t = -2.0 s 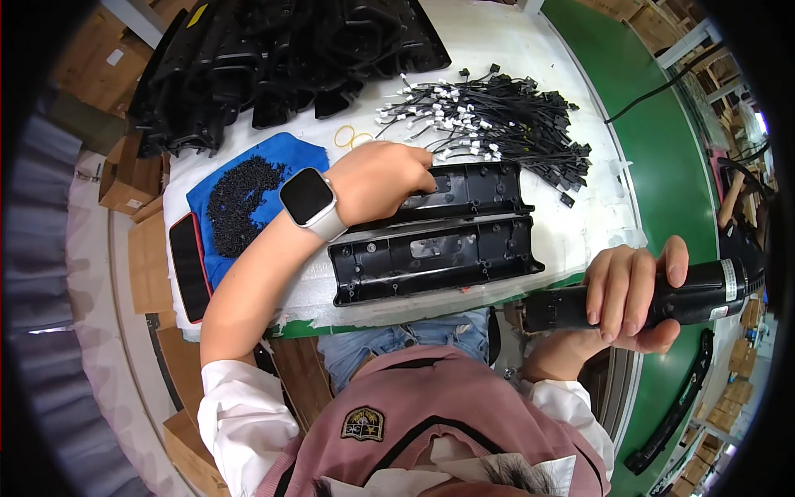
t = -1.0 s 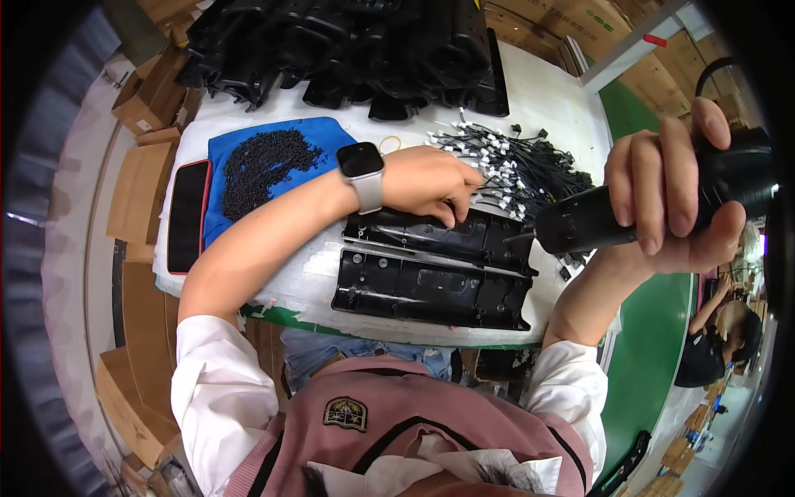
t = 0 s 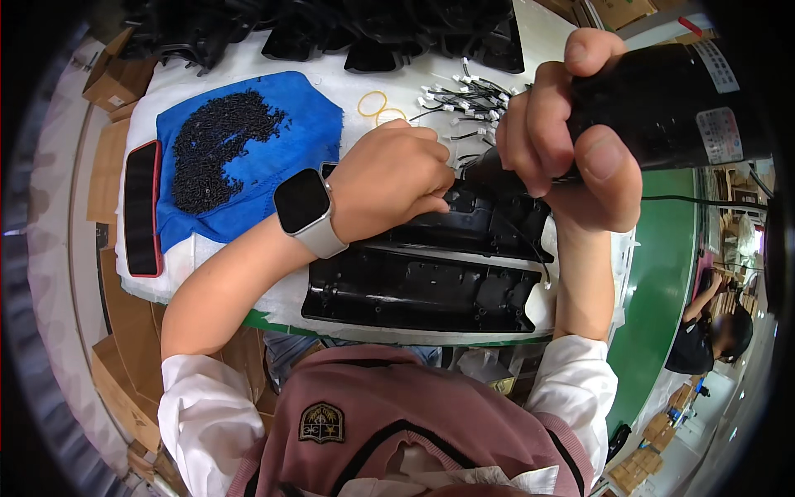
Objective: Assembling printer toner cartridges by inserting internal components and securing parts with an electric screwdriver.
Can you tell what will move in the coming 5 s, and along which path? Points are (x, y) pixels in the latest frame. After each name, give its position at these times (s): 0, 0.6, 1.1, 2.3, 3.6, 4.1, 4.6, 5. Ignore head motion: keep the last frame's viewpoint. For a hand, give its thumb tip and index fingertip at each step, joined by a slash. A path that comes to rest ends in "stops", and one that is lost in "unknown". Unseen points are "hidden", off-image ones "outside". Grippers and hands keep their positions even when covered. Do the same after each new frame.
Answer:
black electric screwdriver: (621, 122) (607, 122) (590, 103) (670, 196) (678, 256) (655, 273) (637, 198) (617, 129)
small black screw: hidden hidden hidden hidden hidden (430, 231) (427, 262) hidden
left hand: (442, 208)/(427, 192) (440, 210)/(423, 197) (438, 208)/(424, 195) (256, 122)/(244, 121) (349, 172)/(353, 166) (414, 229)/(417, 219) (410, 228)/(410, 218) (378, 186)/(377, 179)
right hand: (615, 159)/(568, 33) (569, 162)/(544, 62) (509, 131)/(513, 72) (661, 234)/(636, 103) (742, 328)/(744, 168) (739, 338)/(747, 177) (718, 185)/(670, 81) (583, 122)/(555, 51)

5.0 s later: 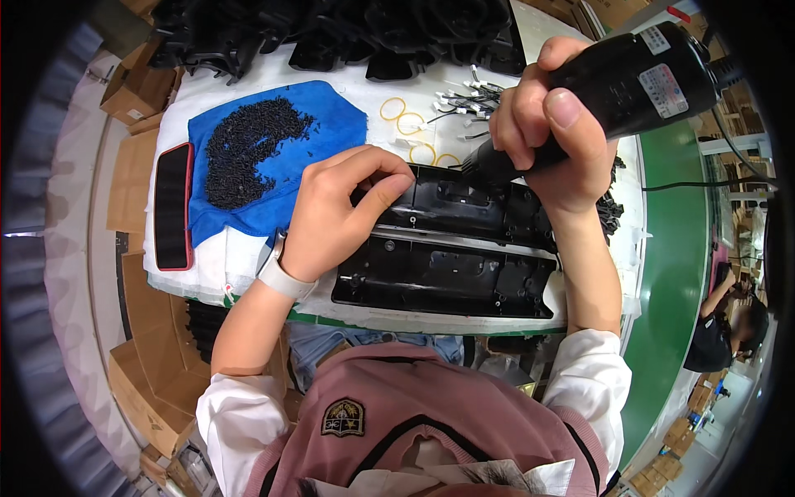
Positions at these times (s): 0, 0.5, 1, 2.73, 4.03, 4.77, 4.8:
black electric screwdriver: (596, 106) (577, 87) (583, 82) (736, 216) (717, 175) (698, 193) (699, 192)
black cable with white connector: hidden hidden hidden hidden (562, 97) (475, 204) (475, 206)
left hand: (400, 180)/(398, 174) (405, 185)/(402, 180) (402, 185)/(400, 179) (569, 198)/(579, 170) (582, 47)/outside (449, 219)/(465, 198) (449, 224)/(463, 205)
right hand: (565, 103)/(539, 49) (502, 99)/(500, 63) (479, 109)/(486, 72) unknown

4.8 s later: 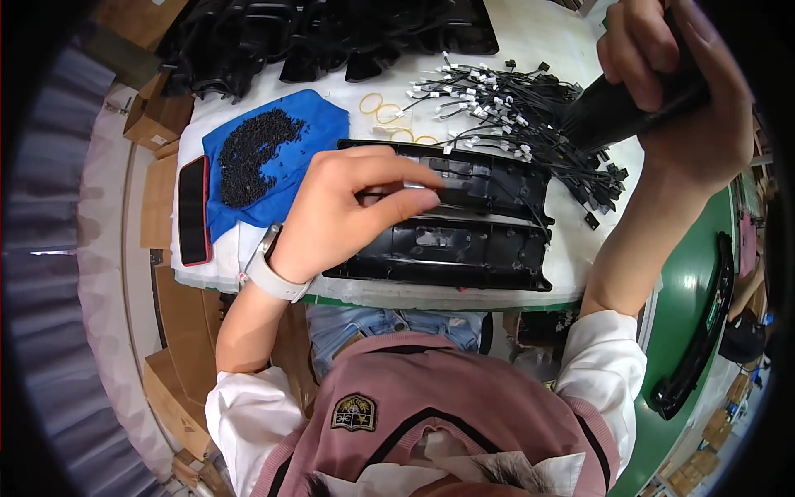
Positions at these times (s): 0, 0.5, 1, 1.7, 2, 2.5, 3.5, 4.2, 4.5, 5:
black electric screwdriver: (646, 89) (630, 86) (648, 97) (627, 105) (601, 122) (526, 99) (524, 120) (503, 132) (498, 133) (513, 141)
black cable with white connector: (440, 174) (435, 167) (443, 148) (433, 215) (451, 222) (457, 224) hidden hidden hidden hidden
left hand: (415, 194)/(429, 175) (410, 179)/(411, 168) (412, 152)/(428, 132) (378, 249)/(382, 232) (425, 244)/(422, 235) (434, 239)/(424, 238) (440, 239)/(429, 237) stops

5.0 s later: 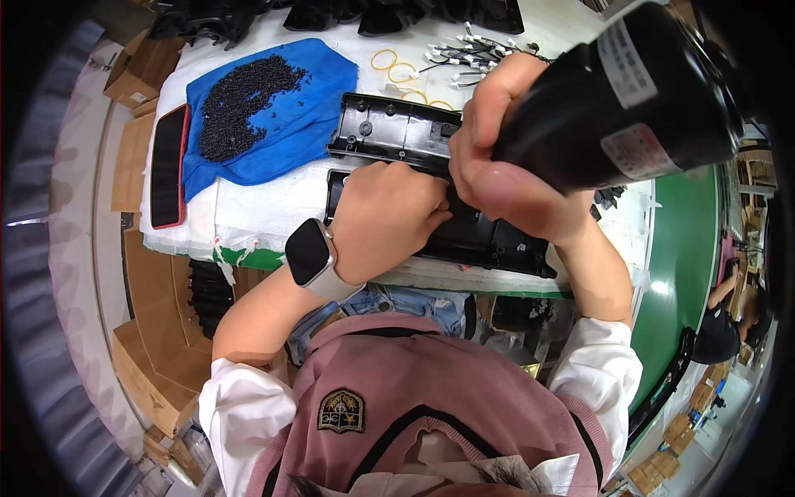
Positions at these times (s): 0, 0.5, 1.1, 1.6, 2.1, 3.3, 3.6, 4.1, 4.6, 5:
black electric screwdriver: (596, 118) (646, 115) (637, 103) (663, 167) (659, 176) (593, 95) (586, 95) (577, 88) (721, 178) (735, 171)
black plastic cartridge housing: (442, 138) (442, 138) (442, 138) (442, 138) (442, 138) (442, 138) (442, 138) (442, 138) (442, 138) (455, 179)
black plastic cartridge housing: (441, 225) (441, 225) (441, 225) (441, 225) (441, 225) (441, 225) (441, 225) (441, 225) (458, 156) (459, 161)
black cable with white connector: hidden (473, 195) (473, 195) hidden hidden hidden hidden hidden (520, 116) hidden
left hand: (447, 208)/(437, 206) (248, 112)/(241, 105) (237, 92)/(236, 96) (423, 187)/(437, 176) (421, 181)/(434, 174) (408, 264)/(407, 232) (408, 265)/(404, 237) (404, 269)/(407, 242) (402, 193)/(397, 170) (399, 164)/(408, 102)
right hand: (511, 166)/(499, 88) (665, 156)/(601, 45) (683, 140)/(608, 27) unknown

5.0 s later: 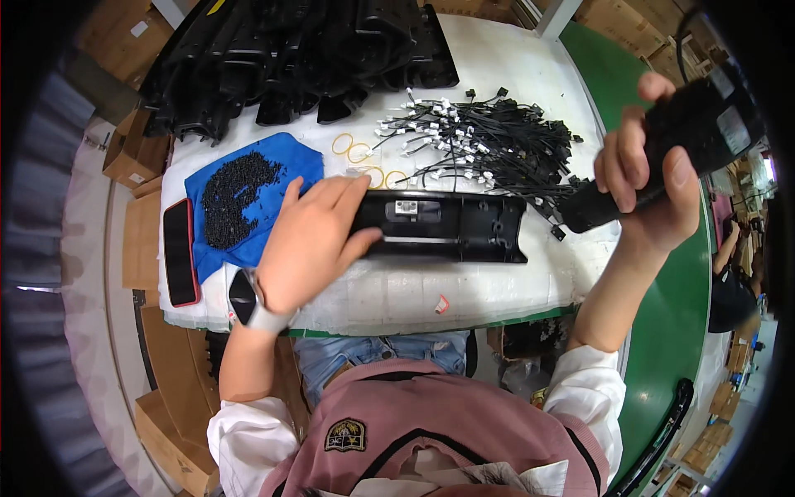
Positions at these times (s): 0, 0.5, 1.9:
black electric screwdriver: (658, 152) (611, 190) hidden
black plastic cartridge housing: (422, 236) (390, 299) hidden
black plastic cartridge housing: (420, 221) (410, 253) hidden
left hand: (367, 235)/(364, 182) (371, 271)/(357, 241) (262, 319)/(265, 319)
right hand: (684, 160)/(629, 67) (612, 178)/(631, 163) (290, 266)/(290, 264)

